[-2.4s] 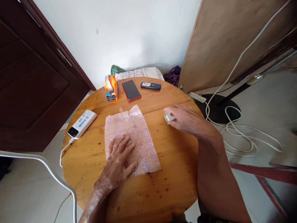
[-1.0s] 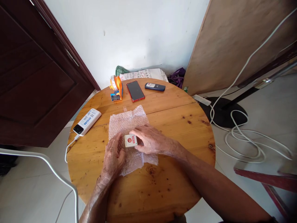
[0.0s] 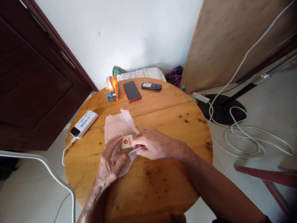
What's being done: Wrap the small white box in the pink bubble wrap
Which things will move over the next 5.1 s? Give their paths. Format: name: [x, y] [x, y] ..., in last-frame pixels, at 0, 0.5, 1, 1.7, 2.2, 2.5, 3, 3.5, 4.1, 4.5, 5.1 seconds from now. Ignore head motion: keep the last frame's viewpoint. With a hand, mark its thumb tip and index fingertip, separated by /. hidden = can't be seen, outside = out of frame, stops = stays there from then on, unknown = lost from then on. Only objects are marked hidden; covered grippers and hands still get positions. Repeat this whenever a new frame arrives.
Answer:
small white box with red logo: [127, 142] [128, 140] [128, 142] [130, 147] [128, 148] [128, 148] [127, 149] [126, 149] hidden hidden hidden
pink bubble wrap sheet: [122, 139] [121, 132] [121, 132] [127, 135] [122, 134] [123, 134] [123, 135] [124, 135] [128, 133] [128, 131] [135, 135]
left hand: [125, 153]/[123, 139] [124, 150]/[122, 148] [123, 146]/[123, 148] [123, 147]/[121, 142] [123, 147]/[123, 142] [114, 149]/[116, 142] [113, 148]/[110, 145] [117, 150]/[116, 151] [127, 148]/[125, 151] [127, 151]/[130, 151] [128, 150]/[133, 145]
right hand: [139, 150]/[138, 152] [144, 136]/[146, 141] [136, 139]/[132, 137] [146, 139]/[140, 137] [134, 146]/[131, 148] [132, 147]/[131, 149] [132, 147]/[124, 148] [131, 147]/[123, 148] [131, 148]/[127, 148] [135, 146]/[129, 141] [146, 138]/[150, 136]

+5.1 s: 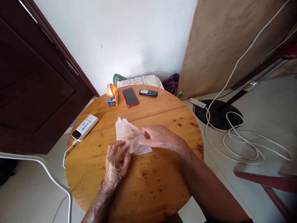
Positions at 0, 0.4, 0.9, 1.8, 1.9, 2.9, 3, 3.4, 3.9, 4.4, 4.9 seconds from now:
pink bubble wrap sheet: [131, 137] [129, 137] [125, 136] stops
left hand: [125, 152]/[130, 146] [125, 152]/[132, 146] [126, 151]/[130, 146] [126, 151]/[124, 144] [127, 151]/[124, 146] [127, 151]/[126, 149] [127, 150]/[126, 147] [129, 151]/[126, 147] [126, 151]/[126, 148] [126, 152]/[128, 143] [126, 150]/[129, 144]
right hand: [142, 140]/[145, 138] [139, 137]/[132, 131] [131, 139]/[123, 131] [133, 150]/[117, 138] [133, 150]/[117, 138] [134, 152]/[135, 155] [133, 150]/[135, 156] [133, 149]/[131, 154] [135, 136]/[135, 140] [130, 140]/[125, 143] [135, 126]/[133, 124]

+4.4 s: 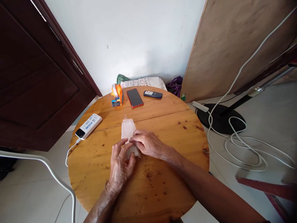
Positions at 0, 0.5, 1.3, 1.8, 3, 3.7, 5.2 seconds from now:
pink bubble wrap sheet: [129, 136] [130, 137] [129, 135] [128, 136] [132, 155] [130, 151] [130, 145]
left hand: [130, 152]/[133, 144] [131, 151]/[134, 145] [131, 151]/[134, 145] [131, 151]/[134, 146] [133, 155]/[130, 151] [131, 149]/[129, 149] [132, 151]/[128, 141]
right hand: [134, 141]/[130, 144] [140, 127]/[137, 124] [131, 130]/[134, 131] [129, 133]/[131, 132] [138, 153]/[135, 153] [135, 155]/[131, 151] [128, 140]/[125, 143]

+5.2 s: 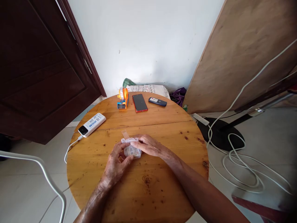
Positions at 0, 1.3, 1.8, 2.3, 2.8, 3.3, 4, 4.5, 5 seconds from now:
small white box with red logo: [132, 151] [132, 154] [132, 156] [133, 158] [133, 159] [133, 158] [131, 155] [129, 154] [128, 153]
pink bubble wrap sheet: [132, 148] [132, 152] [132, 153] [132, 155] [133, 156] [133, 155] [131, 154] [129, 153] [128, 153]
left hand: [133, 155]/[130, 144] [128, 149]/[123, 138] [130, 152]/[123, 137] [131, 153]/[124, 138] [131, 154]/[125, 138] [131, 154]/[127, 140] [128, 150]/[125, 141] [126, 147]/[124, 141] [125, 148]/[124, 142]
right hand: [131, 143]/[127, 145] [133, 159]/[132, 151] [132, 156]/[133, 151] [131, 150]/[133, 149] [130, 140]/[136, 147] [133, 138]/[137, 144] [134, 143]/[131, 148] [130, 146]/[129, 152] [129, 152]/[131, 155]

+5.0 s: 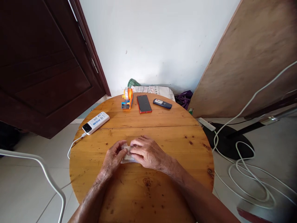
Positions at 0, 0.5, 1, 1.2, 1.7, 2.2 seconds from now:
right hand: [131, 153]/[132, 156] [136, 151]/[134, 155] [133, 160]/[125, 142] [134, 156]/[127, 141] [135, 157]/[128, 138] [136, 155]/[127, 139]

